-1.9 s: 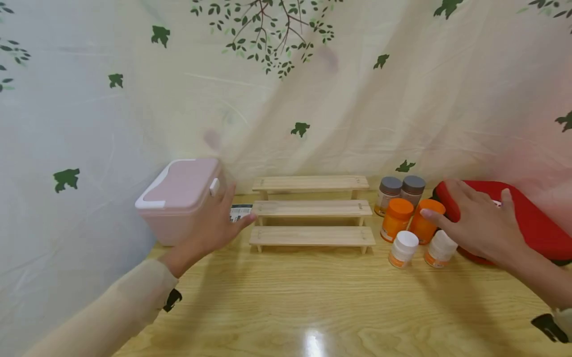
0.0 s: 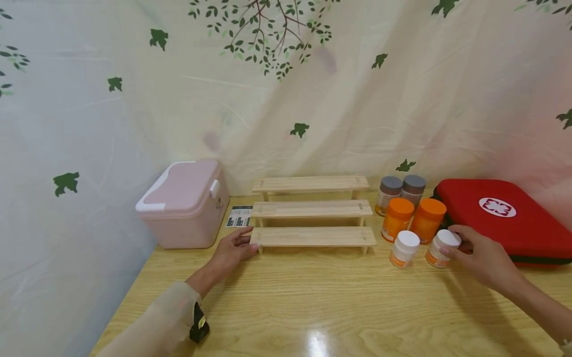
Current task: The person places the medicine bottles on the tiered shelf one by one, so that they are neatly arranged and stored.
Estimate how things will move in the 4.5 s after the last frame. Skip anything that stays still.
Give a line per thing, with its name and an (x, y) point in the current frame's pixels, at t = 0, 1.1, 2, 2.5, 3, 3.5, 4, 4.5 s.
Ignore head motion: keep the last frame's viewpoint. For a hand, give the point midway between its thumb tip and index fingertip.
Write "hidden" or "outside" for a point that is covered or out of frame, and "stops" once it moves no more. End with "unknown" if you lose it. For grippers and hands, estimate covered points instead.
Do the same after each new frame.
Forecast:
small white medicine bottle with orange label: (442, 249) (442, 250) (436, 197) (377, 175) (336, 159) (306, 162) (296, 169) (294, 171)
right hand: (443, 242) (445, 241) (440, 189) (381, 164) (338, 151) (307, 153) (296, 159) (293, 161)

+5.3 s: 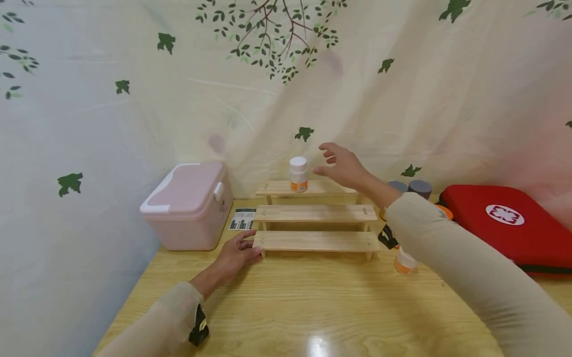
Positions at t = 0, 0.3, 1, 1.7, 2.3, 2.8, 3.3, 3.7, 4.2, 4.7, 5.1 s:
small white medicine bottle with orange label: (406, 263) (406, 263) (406, 263) (406, 263) (411, 256) (411, 256) (410, 256) (407, 246) (393, 219) (366, 197) (353, 180)
right hand: (317, 158) (348, 171) (413, 219) (420, 242) (411, 246) (410, 247) (411, 247) (409, 236) (396, 208) (367, 187) (355, 170)

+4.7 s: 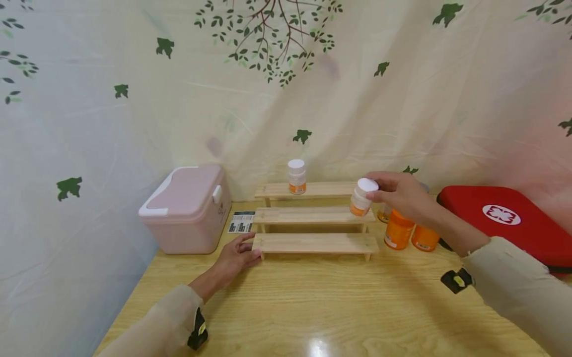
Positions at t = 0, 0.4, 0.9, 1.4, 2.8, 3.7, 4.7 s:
small white medicine bottle with orange label: (363, 197) (351, 181) (342, 175) stops
right hand: (365, 188) (353, 171) (343, 164) (339, 165) (404, 180) (437, 207) (433, 216)

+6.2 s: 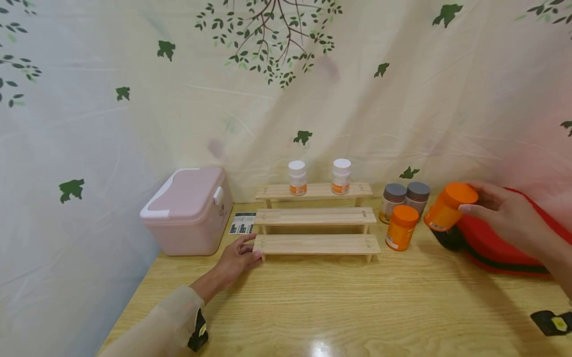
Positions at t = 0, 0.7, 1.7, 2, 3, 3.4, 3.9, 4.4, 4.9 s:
orange medicine bottle: (450, 206) (394, 192) (314, 195) (304, 198) (300, 201) stops
right hand: (458, 195) (400, 178) (316, 184) (304, 186) (298, 188) (320, 186) (392, 192) (431, 203) (421, 211)

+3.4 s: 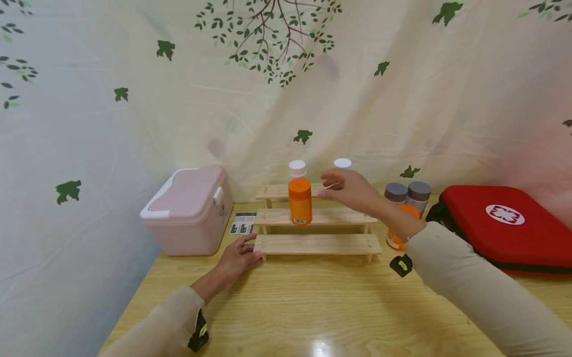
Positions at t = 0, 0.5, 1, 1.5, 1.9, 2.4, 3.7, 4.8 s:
orange medicine bottle: (405, 220) (405, 220) (405, 220) (405, 220) (405, 222) (403, 221) (422, 217) (377, 197)
right hand: (320, 185) (393, 191) (432, 202) (422, 210) (409, 213) (406, 213) (432, 206) (382, 184)

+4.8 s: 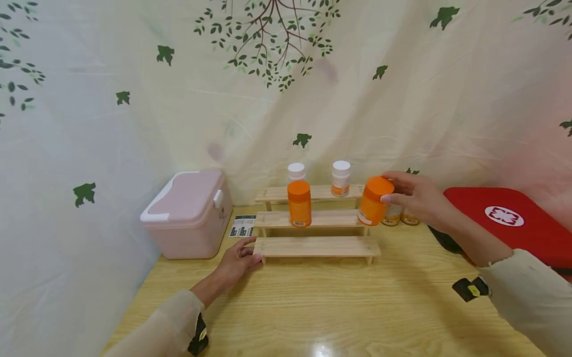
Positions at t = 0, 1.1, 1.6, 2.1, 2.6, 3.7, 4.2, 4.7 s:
orange medicine bottle: (374, 200) (348, 201) stops
clear medicine bottle with gray cap: (411, 215) (411, 215) (411, 215) (411, 215) (411, 215) (416, 203) stops
right hand: (380, 187) (349, 186) (351, 185) (389, 187) (420, 209) (415, 189) stops

